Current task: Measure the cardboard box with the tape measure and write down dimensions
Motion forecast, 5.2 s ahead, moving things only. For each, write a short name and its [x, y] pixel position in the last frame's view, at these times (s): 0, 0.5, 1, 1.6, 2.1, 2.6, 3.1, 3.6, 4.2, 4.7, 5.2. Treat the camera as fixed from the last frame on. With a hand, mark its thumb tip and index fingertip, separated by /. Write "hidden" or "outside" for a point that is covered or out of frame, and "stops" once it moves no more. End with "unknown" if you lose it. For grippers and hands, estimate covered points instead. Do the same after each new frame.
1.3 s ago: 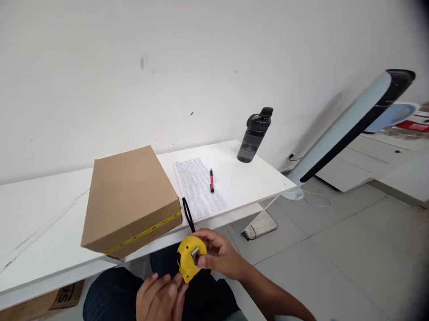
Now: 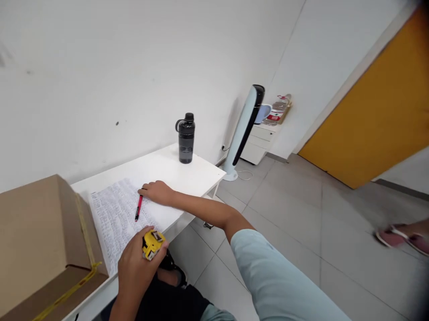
yellow tape measure: [153, 243] [137, 263] [142, 262] [142, 261] [141, 263] [142, 263] [143, 262] [142, 264] [147, 300] outside outside
red and black pen: [139, 205] [153, 205] [148, 203] [149, 202] [149, 202] [149, 201] [150, 201] [150, 201] [129, 228] [67, 266] [67, 266]
left hand: [159, 240]/[150, 228] [150, 258]/[136, 249] [154, 258]/[138, 247] [155, 257]/[137, 247] [156, 257]/[138, 247] [156, 258]/[138, 248] [156, 258]/[138, 247] [156, 259]/[139, 248] [170, 294]/[136, 266] outside unknown
right hand: [145, 195]/[142, 189] [142, 210]/[144, 207] [142, 215]/[146, 215] [143, 214]/[147, 214] [144, 213]/[147, 214] [146, 212]/[148, 213] [147, 211]/[149, 213] [147, 209]/[151, 210] [140, 213]/[134, 208] outside outside/[85, 272]

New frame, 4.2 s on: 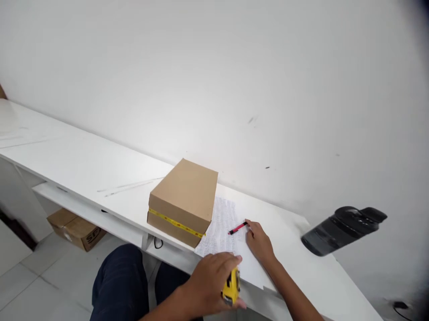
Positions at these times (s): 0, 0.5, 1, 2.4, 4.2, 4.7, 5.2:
yellow tape measure: [231, 285] [213, 266] [234, 239] [217, 279] [216, 251] [243, 241] [243, 219]
red and black pen: [238, 227] [253, 210] stops
left hand: [247, 312]/[242, 257] [216, 286]/[211, 247] [145, 223]/[158, 216] [202, 296]/[200, 301] [158, 229]/[155, 193] [137, 202]/[146, 191] [130, 182]/[136, 178]
right hand: [248, 226]/[244, 218] [212, 285]/[204, 247] [224, 247]/[233, 226] [214, 298]/[217, 257] [210, 272]/[215, 236] [230, 252]/[247, 224] [236, 226]/[251, 209]

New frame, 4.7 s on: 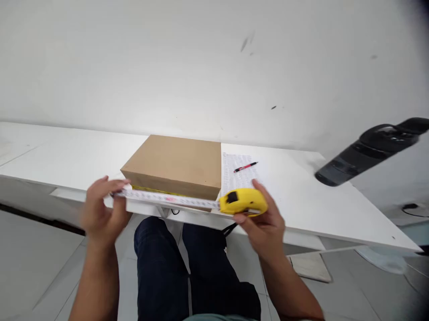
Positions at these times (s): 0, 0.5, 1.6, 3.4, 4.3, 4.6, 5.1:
yellow tape measure: [243, 202] [242, 178] [226, 224] [294, 211] [226, 152] [207, 134] [216, 224]
left hand: [122, 192]/[126, 179] [114, 173]/[120, 167] [178, 230]/[161, 215] [109, 209]/[102, 199] [147, 156]/[153, 153] [139, 139]/[144, 140] [187, 227]/[174, 218]
right hand: [231, 214]/[246, 182] [235, 187]/[249, 165] [227, 235]/[227, 196] [279, 224]/[297, 194] [222, 160]/[229, 141] [201, 137]/[211, 128] [213, 236]/[224, 215]

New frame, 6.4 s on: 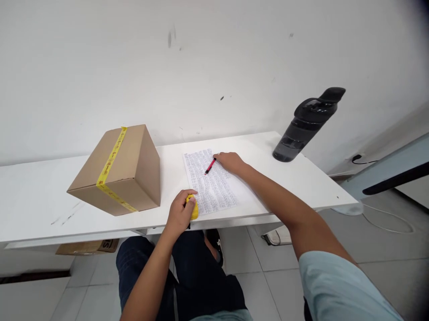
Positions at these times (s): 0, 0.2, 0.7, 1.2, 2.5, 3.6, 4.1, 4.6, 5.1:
yellow tape measure: [192, 207] [194, 208] [202, 200] [202, 202] [198, 201] hidden [189, 207] [188, 242] [169, 284]
red and black pen: [211, 165] [232, 157] [248, 170] [247, 168] [245, 168] [240, 169] [215, 171] stops
left hand: [194, 199]/[197, 195] [194, 198]/[198, 196] [206, 199]/[206, 195] [207, 200]/[206, 195] [203, 199]/[203, 196] unknown
right hand: [220, 161]/[215, 158] [225, 159]/[224, 159] [228, 170]/[233, 178] [228, 172]/[235, 179] [229, 171]/[238, 178] [222, 168]/[233, 173] [231, 167]/[225, 159] [189, 254]/[189, 223] [170, 303]/[162, 269]

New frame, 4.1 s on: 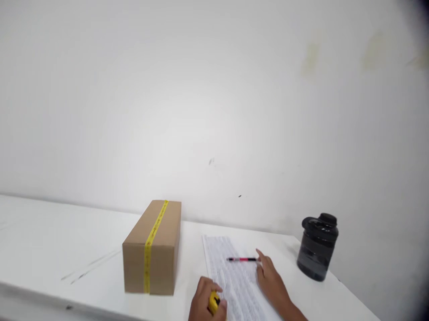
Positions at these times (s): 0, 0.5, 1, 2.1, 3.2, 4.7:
yellow tape measure: [214, 302] outside outside [192, 237] [225, 301] [249, 275]
left hand: [222, 298]/[221, 295] outside outside [127, 254]/[133, 239] [193, 277]/[184, 251] [98, 261]/[99, 251]
right hand: [260, 266]/[253, 252] outside outside [192, 242]/[195, 226] [227, 300]/[228, 288] [260, 285]/[263, 261]

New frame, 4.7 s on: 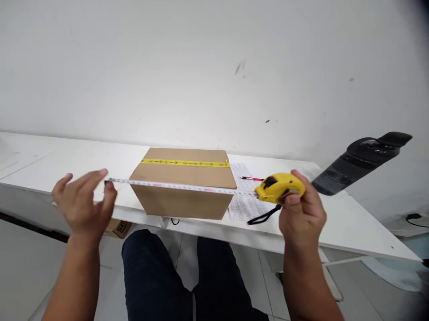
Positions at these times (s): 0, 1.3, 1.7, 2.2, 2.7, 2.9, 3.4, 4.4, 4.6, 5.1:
yellow tape measure: [280, 187] [225, 259] [227, 230] [232, 237] [240, 248] [244, 255] [244, 227] [284, 187] [268, 185] [258, 183]
cardboard box with yellow tape: [184, 182] [184, 182] [184, 182] [208, 210] [204, 203] [204, 182] stops
left hand: [111, 183]/[106, 174] [199, 283]/[192, 300] [164, 228]/[144, 212] [139, 197]/[124, 181] [173, 161]/[167, 157] [144, 181]/[143, 169] [185, 223]/[172, 198] [128, 189]/[112, 181] [142, 185]/[131, 173] [171, 197]/[170, 183]
right hand: [285, 195]/[289, 175] [239, 265]/[229, 222] [230, 234]/[235, 201] unknown

